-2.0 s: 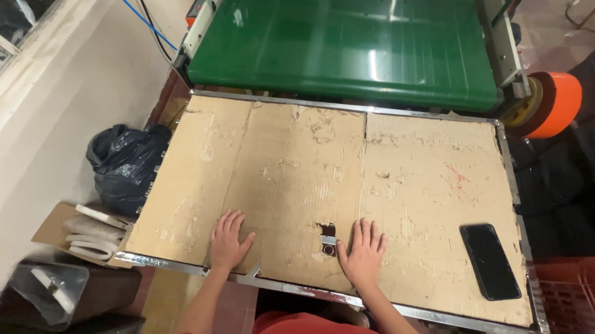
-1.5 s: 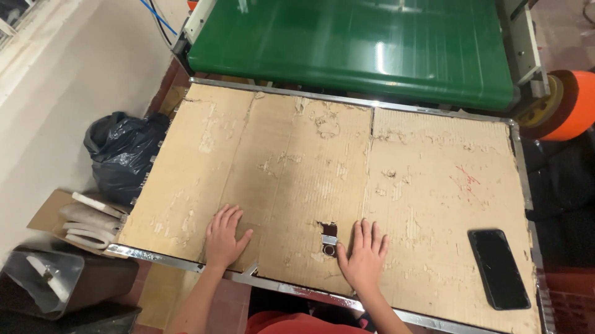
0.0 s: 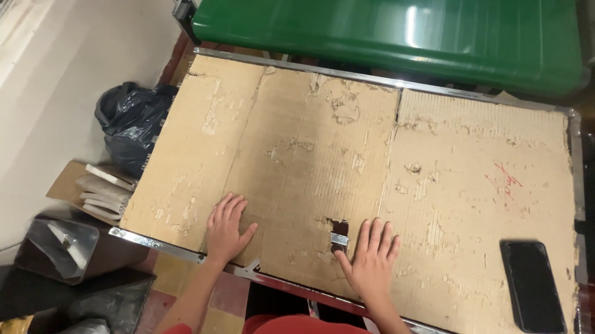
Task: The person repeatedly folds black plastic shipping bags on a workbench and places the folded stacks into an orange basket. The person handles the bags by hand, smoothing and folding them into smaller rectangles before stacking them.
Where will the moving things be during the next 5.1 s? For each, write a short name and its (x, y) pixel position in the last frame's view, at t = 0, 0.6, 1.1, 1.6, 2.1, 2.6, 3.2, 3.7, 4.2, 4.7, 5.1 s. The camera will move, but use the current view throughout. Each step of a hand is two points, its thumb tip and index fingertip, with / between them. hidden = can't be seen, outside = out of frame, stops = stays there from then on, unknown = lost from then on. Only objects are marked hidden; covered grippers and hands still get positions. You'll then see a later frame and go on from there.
black plastic shipping bag: hidden hidden hidden hidden hidden hidden outside (294, 34) (256, 150) (209, 228) (267, 162)
black plastic shipping bag: hidden hidden hidden hidden hidden hidden outside (460, 51) (450, 136) stops
left hand: (256, 223)/(246, 202) (256, 224)/(246, 202) (255, 224)/(245, 202) (256, 224)/(244, 201) (267, 194)/(260, 195) (291, 111)/(295, 117) (284, 62)/(297, 68) (268, 92)/(273, 103) (201, 239)/(202, 223) (142, 245)/(114, 269) (199, 192)/(184, 181)
right hand: (335, 252)/(368, 221) (335, 250)/(368, 221) (335, 252)/(369, 222) (334, 251)/(367, 223) (351, 220)/(365, 215) (425, 137)/(417, 136) (445, 87)/(434, 91) (444, 132)/(440, 139) (322, 229)/(332, 192) (314, 296)/(322, 297) (343, 163)/(340, 171)

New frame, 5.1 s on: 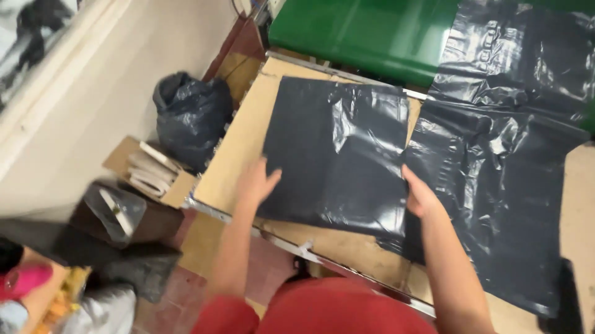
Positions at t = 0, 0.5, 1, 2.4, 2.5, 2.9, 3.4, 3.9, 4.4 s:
black plastic shipping bag: (337, 153) (325, 147) (330, 146) (320, 180) (320, 181) (321, 181) (320, 193) (299, 177) (289, 172)
black plastic shipping bag: (497, 148) (497, 148) (497, 148) (497, 148) (497, 148) (497, 148) (497, 148) (497, 148) (483, 162)
left hand: (279, 169)/(265, 159) (258, 193)/(248, 197) (344, 165)/(342, 139) (323, 185)/(324, 160) (314, 187)/(310, 159) (269, 221)/(272, 205) (293, 169)/(298, 183) (268, 154)/(265, 147) (422, 219)/(425, 192)
right hand: (399, 163)/(391, 171) (383, 206)/(389, 206) (380, 110)/(398, 88) (302, 179)/(316, 155) (315, 185)/(329, 160) (307, 208)/(320, 180) (321, 231)/(314, 222) (393, 230)/(395, 224) (516, 223)/(562, 235)

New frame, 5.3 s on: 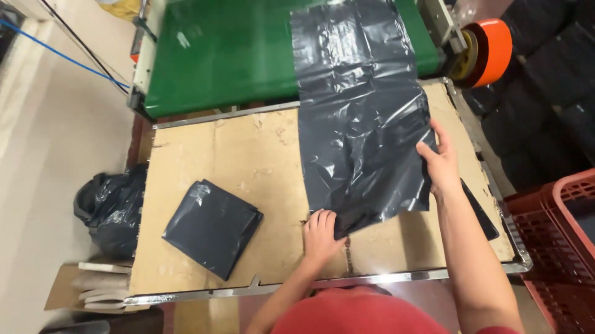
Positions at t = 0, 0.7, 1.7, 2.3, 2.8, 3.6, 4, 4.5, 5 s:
black plastic shipping bag: (361, 116) (312, 252) (342, 170) (346, 183) (344, 213) (349, 215) (382, 222) (391, 219) (273, 214)
left hand: (345, 239)/(334, 214) outside (324, 167)/(311, 154) (291, 154)/(320, 153) (286, 180)/(272, 177) (317, 266)/(312, 262) (352, 191)/(353, 214) (361, 199)/(346, 196) (227, 218)/(212, 209)
right hand: (419, 144)/(433, 121) (481, 298)/(469, 277) (381, 130)/(404, 118) (381, 138)/(382, 132) (422, 221)/(405, 218) (339, 266)/(336, 234) (398, 267)/(399, 278) (415, 256)/(413, 262) (306, 222)/(312, 208)

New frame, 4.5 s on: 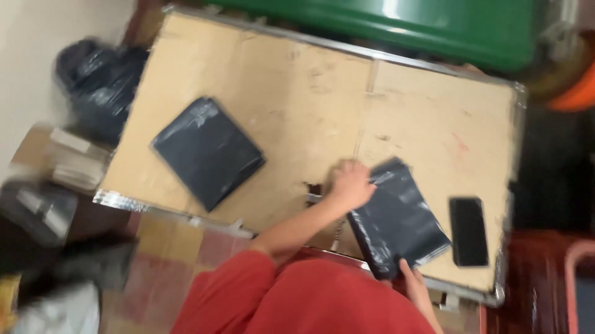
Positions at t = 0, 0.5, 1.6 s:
black plastic shipping bag: (398, 219) (284, 169) (211, 172)
left hand: (377, 186)/(361, 176) (232, 158)/(216, 140) (214, 142)/(207, 128)
right hand: (402, 259)/(395, 262) (310, 188)/(321, 175) (230, 168)/(257, 133)

